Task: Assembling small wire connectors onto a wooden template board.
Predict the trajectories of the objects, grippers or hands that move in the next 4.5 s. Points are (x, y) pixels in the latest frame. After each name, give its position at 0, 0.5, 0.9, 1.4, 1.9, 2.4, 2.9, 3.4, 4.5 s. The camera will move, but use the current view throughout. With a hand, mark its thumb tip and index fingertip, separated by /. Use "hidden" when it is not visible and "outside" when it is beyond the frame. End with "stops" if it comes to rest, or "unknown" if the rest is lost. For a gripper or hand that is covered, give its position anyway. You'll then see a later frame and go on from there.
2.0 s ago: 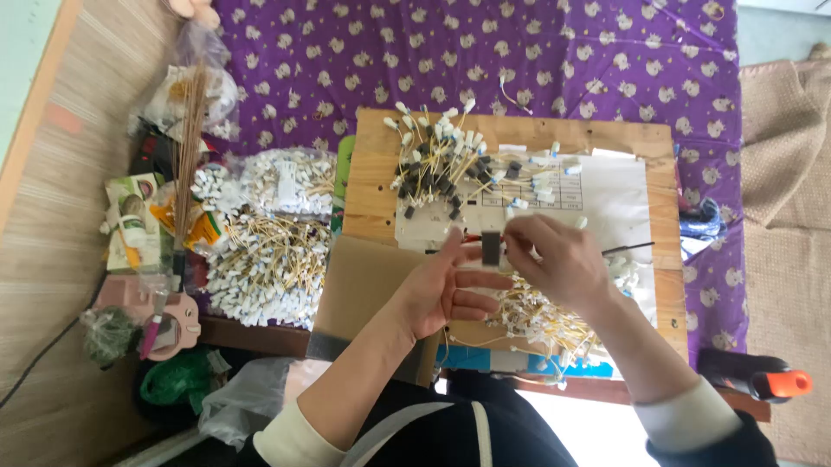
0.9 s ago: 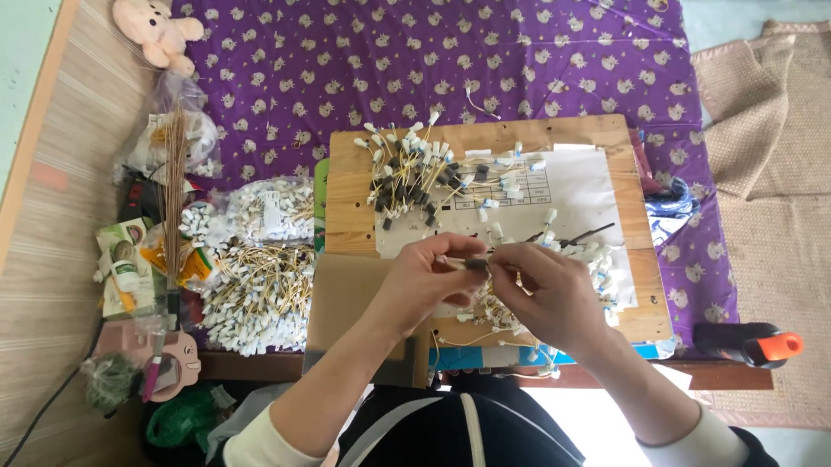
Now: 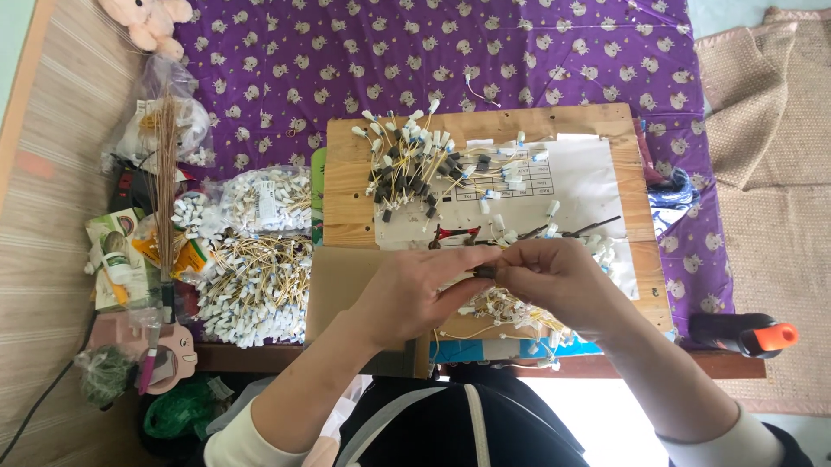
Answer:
yellow connector wire with foam pad: (486, 271) (426, 201) hidden hidden hidden hidden hidden hidden hidden
yellow wire with white connectors: hidden hidden hidden (475, 237) (450, 234) (456, 232) (458, 231) (458, 232) (477, 246)
dark foam pad: hidden hidden hidden hidden (428, 297) (480, 264) (456, 238) (456, 236) (472, 257)
left hand: (487, 282)/(504, 255) (422, 193)/(427, 184) (365, 333)/(365, 317) (409, 354)/(403, 347) (428, 310)/(415, 301) (494, 280)/(489, 263) (460, 245)/(455, 246) (459, 240)/(455, 247) (467, 253)/(477, 235)
right hand: (500, 276)/(491, 287) (497, 239)/(505, 216) (472, 334)/(467, 337) (467, 261)/(461, 257) (461, 238)/(458, 232) (464, 233)/(453, 206) (468, 233)/(459, 227) (469, 233)/(462, 227) (483, 246)/(483, 246)

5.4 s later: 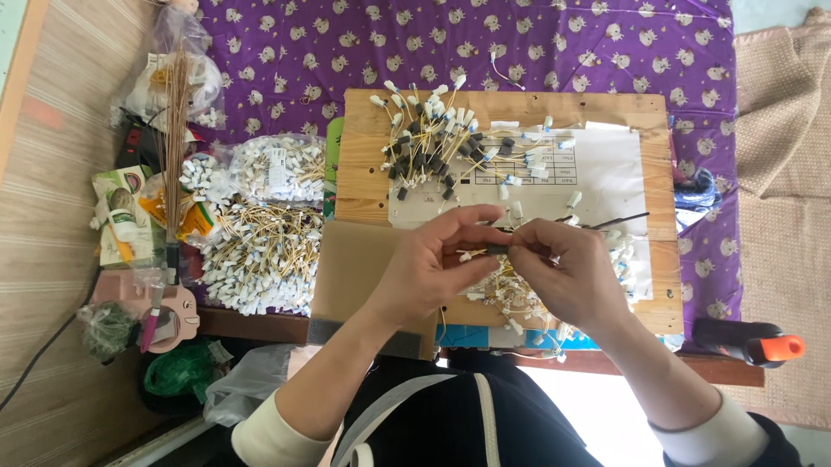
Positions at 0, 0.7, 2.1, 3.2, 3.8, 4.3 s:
yellow wire with white connectors: hidden hidden (464, 216) (480, 215) stops
dark foam pad: hidden hidden hidden (507, 249) (480, 223) (482, 221)
left hand: (501, 270)/(502, 214) (381, 323)/(380, 311) (381, 346)/(357, 360) (499, 254)/(503, 256) (483, 227)/(480, 237) (485, 221)/(484, 252)
right hand: (516, 250)/(512, 258) (466, 283)/(472, 279) (469, 216)/(468, 211) (493, 221)/(488, 217) (495, 218)/(487, 215) (498, 217)/(492, 211)

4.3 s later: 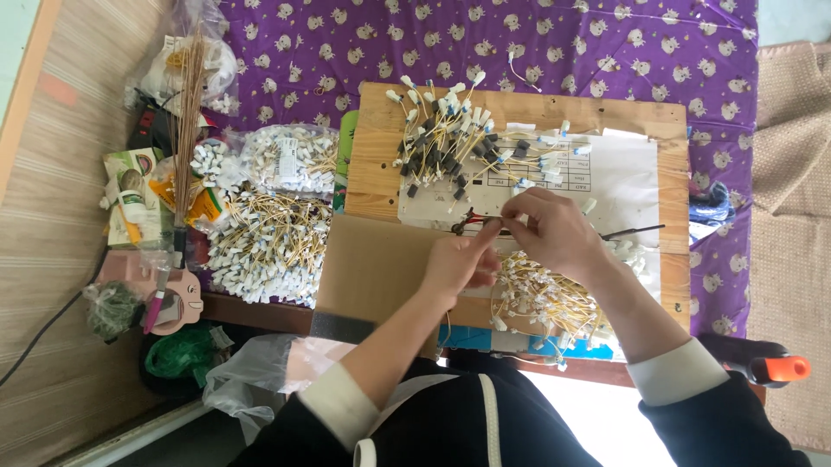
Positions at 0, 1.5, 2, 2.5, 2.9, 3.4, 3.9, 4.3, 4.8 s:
yellow wire with white connectors: (493, 218) (507, 245) hidden hidden hidden hidden hidden hidden hidden
dark foam pad: (495, 224) (512, 243) hidden hidden hidden hidden hidden hidden hidden
yellow wire with white connectors: hidden hidden hidden hidden (498, 214) (473, 212) (482, 215) (490, 214) (490, 215)
dark foam pad: hidden hidden hidden hidden hidden (402, 276) (486, 260) (524, 257) (510, 259)
left hand: (498, 225)/(494, 256) (516, 252)/(539, 220) (447, 158)/(439, 128) (406, 347)/(418, 337) (427, 340)/(405, 361) (400, 281)/(400, 261) (484, 255)/(486, 225) (510, 259)/(504, 253) (503, 260)/(504, 262)
right hand: (511, 221)/(505, 215) (517, 238)/(503, 251) (544, 243)/(532, 239) (532, 222)/(531, 231) (501, 208)/(493, 204) (480, 220)/(478, 205) (487, 223)/(484, 216) (503, 222)/(502, 212) (506, 220)/(501, 211)

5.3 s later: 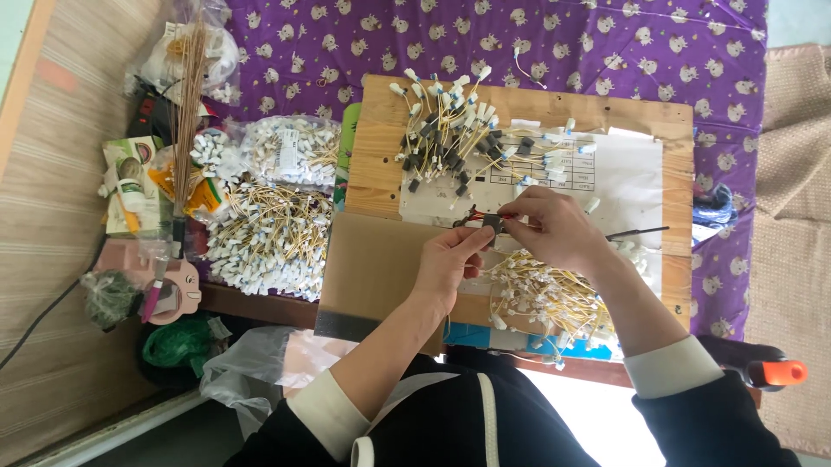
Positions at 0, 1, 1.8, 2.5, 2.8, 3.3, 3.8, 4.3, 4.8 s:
yellow wire with white connectors: (493, 215) (494, 217) (498, 234) hidden hidden hidden hidden hidden hidden
dark foam pad: (491, 224) (502, 207) (510, 230) hidden hidden hidden hidden hidden hidden
yellow wire with white connectors: hidden hidden hidden hidden hidden (537, 214) (478, 209) (493, 213) (495, 212)
dark foam pad: hidden hidden hidden (409, 339) (409, 339) (435, 301) (461, 265) (485, 231) (493, 224)
left hand: (495, 231)/(487, 238) (460, 181)/(512, 220) (488, 205)/(506, 194) (462, 168)/(470, 154) (430, 247)/(421, 245) (407, 346)/(407, 357) (391, 298)/(389, 317) (476, 242)/(472, 224) (490, 231)/(483, 229)
right hand: (508, 222)/(501, 214) (520, 222)/(516, 222) (532, 241)/(531, 237) (573, 215)/(562, 212) (534, 245)/(531, 245) (540, 228)/(540, 223) (489, 211)/(481, 205) (511, 223)/(507, 211) (514, 224)/(508, 212)

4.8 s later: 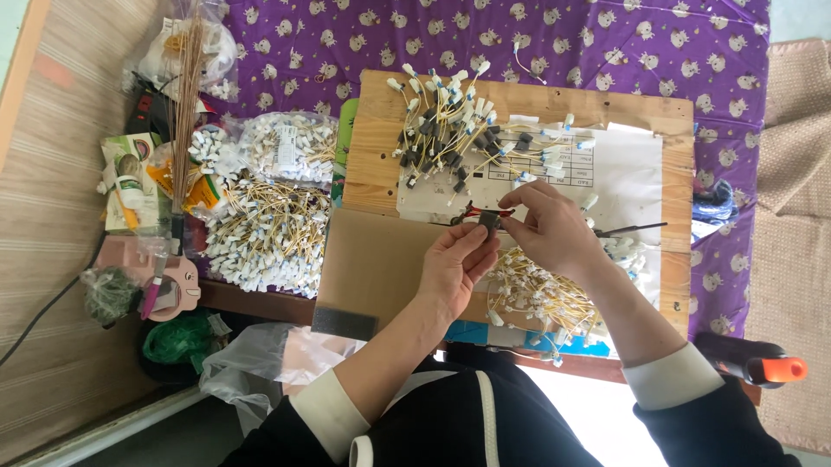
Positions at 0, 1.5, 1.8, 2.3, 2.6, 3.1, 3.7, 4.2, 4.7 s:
yellow wire with white connectors: (491, 210) (483, 224) (503, 230) hidden hidden hidden hidden hidden hidden
yellow wire with white connectors: hidden hidden hidden hidden hidden hidden (517, 236) (513, 232) (467, 211)
left hand: (486, 229)/(479, 227) (481, 217)/(491, 200) (491, 231)/(499, 188) (511, 248)/(533, 246) (432, 160)/(425, 128) (381, 331)/(394, 324) (378, 345)/(385, 342) (385, 339)/(366, 345) (395, 288)/(389, 277)
right hand: (510, 222)/(504, 210) (519, 229)/(514, 229) (521, 234)/(520, 234) (528, 245)/(507, 249) (544, 246)/(534, 245) (520, 240)/(517, 241) (531, 237)/(523, 240) (527, 247)/(519, 247) (475, 216)/(474, 207)

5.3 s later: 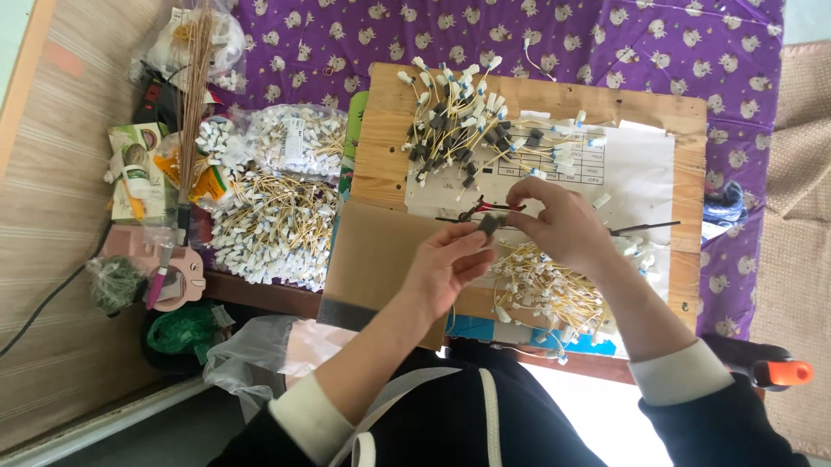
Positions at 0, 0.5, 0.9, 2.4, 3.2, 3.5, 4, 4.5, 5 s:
brown backing sheet: (384, 266) (384, 266) (384, 266) (384, 266) (384, 266) (384, 266) (398, 270) (399, 276) (394, 277)
yellow wire with white connectors: (499, 208) (501, 207) (502, 207) (499, 216) (505, 235) hidden hidden hidden hidden
dark foam pad: (488, 226) (501, 216) (501, 216) (512, 219) (513, 234) hidden hidden hidden hidden
yellow wire with white connectors: hidden hidden hidden hidden hidden hidden (555, 248) (501, 205) (501, 209)
left hand: (485, 240)/(478, 229) (500, 227)/(491, 224) (502, 225)/(491, 225) (525, 230)/(510, 194) (522, 244)/(540, 216) (465, 132)/(463, 105) (364, 322)/(378, 312) (367, 332)/(367, 337) (380, 367)/(352, 368)
right hand: (512, 215)/(508, 203) (521, 212)/(514, 208) (521, 211)/(515, 206) (535, 225)/(531, 220) (531, 236)/(516, 239) (583, 234)/(592, 253) (555, 253)/(555, 251) (512, 204)/(507, 198) (509, 219)/(505, 200)

